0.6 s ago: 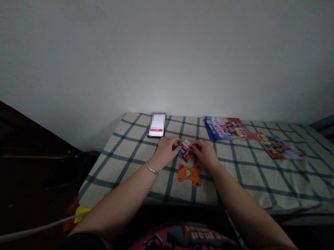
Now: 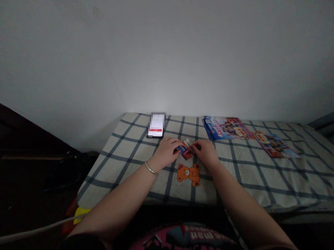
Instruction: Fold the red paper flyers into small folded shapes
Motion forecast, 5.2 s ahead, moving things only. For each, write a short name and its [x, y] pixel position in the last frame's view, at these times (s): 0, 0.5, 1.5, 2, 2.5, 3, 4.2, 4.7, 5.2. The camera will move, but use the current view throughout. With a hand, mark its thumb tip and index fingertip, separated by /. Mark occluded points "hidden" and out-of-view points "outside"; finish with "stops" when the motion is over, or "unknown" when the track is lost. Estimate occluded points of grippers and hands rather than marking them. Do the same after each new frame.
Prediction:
left hand: [179, 151]/[184, 147] [181, 156]/[184, 148] [179, 152]/[181, 148] [177, 150]/[178, 151] stops
right hand: [192, 146]/[193, 148] [191, 148]/[190, 145] [190, 151]/[185, 151] [191, 153]/[187, 151] [192, 151]/[190, 151] [195, 152]/[195, 153] [190, 151]/[191, 152] [187, 151]/[188, 151] [189, 149]/[190, 148]

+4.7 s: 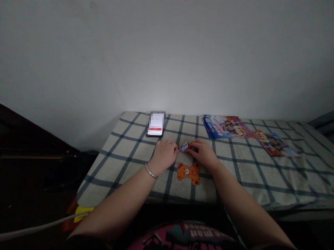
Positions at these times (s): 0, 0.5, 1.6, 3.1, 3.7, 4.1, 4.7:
left hand: [177, 149]/[176, 151] [180, 148]/[176, 149] [186, 152]/[185, 148] [182, 150]/[182, 149] stops
right hand: [187, 149]/[188, 150] [189, 148]/[189, 147] [189, 148]/[188, 148] [187, 150]/[187, 150] [188, 152]/[183, 153] [188, 153]/[184, 154] [193, 153]/[191, 155]

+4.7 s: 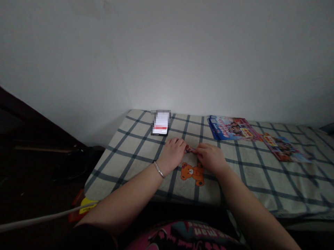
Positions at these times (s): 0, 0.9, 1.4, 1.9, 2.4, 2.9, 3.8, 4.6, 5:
left hand: [185, 149]/[185, 148] [186, 149]/[189, 144] [183, 149]/[186, 147] [186, 156]/[191, 147] [186, 155]/[188, 149] [184, 153]/[186, 148] [182, 153]/[182, 151] [181, 150]/[185, 145] [182, 150]/[186, 145]
right hand: [198, 153]/[195, 155] [198, 150]/[191, 150] [194, 150]/[188, 148] [196, 149]/[190, 148] [197, 149]/[192, 148] [193, 150]/[191, 148] [200, 147]/[201, 151] [193, 149]/[191, 145] [194, 149]/[192, 146]

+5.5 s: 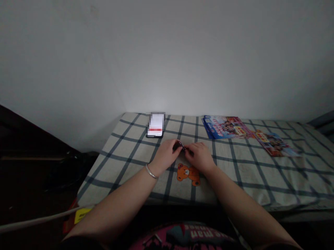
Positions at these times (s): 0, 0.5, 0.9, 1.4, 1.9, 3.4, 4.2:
small folded colorful paper flyer: [182, 146] [181, 145] [183, 146] [185, 150] [186, 149] [182, 152] [179, 153]
left hand: [181, 148]/[180, 145] [181, 148]/[180, 146] [180, 148]/[181, 142] [182, 149]/[187, 145] [182, 152]/[189, 152] [178, 150]/[180, 147] [181, 151]/[179, 149]
right hand: [187, 151]/[184, 149] [185, 151]/[182, 149] [188, 149]/[184, 146] [192, 146]/[189, 145] [192, 147]/[188, 147] [181, 157]/[182, 149] [182, 157]/[183, 148]

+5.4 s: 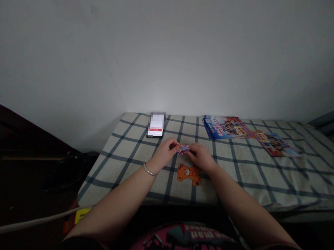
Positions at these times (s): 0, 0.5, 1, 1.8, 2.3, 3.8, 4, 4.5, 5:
right hand: [185, 151]/[187, 155] [187, 149]/[188, 151] [184, 153]/[184, 154] [186, 150]/[185, 148] [186, 151]/[186, 152] [186, 151]/[184, 150] [188, 150]/[186, 150] [192, 146]/[192, 147] [192, 149]/[188, 148]

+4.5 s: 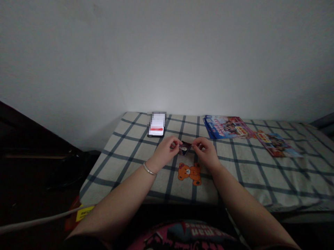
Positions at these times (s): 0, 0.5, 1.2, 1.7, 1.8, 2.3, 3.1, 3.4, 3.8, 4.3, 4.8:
left hand: [177, 146]/[181, 145] [178, 149]/[182, 150] [179, 146]/[176, 148] [179, 149]/[179, 149] [181, 152]/[182, 149] [180, 152]/[183, 150] [178, 151]/[181, 149] [179, 151]/[181, 149] [180, 151]/[181, 149] [182, 155]/[178, 148] [182, 155]/[178, 146]
right hand: [193, 146]/[192, 147] [192, 148]/[188, 148] [193, 145]/[195, 148] [194, 147]/[195, 149] [193, 149]/[192, 149] [190, 151]/[187, 149] [189, 147]/[190, 149] [189, 148]/[190, 149] [187, 149]/[189, 150] [194, 153]/[195, 147] [188, 154]/[189, 151]

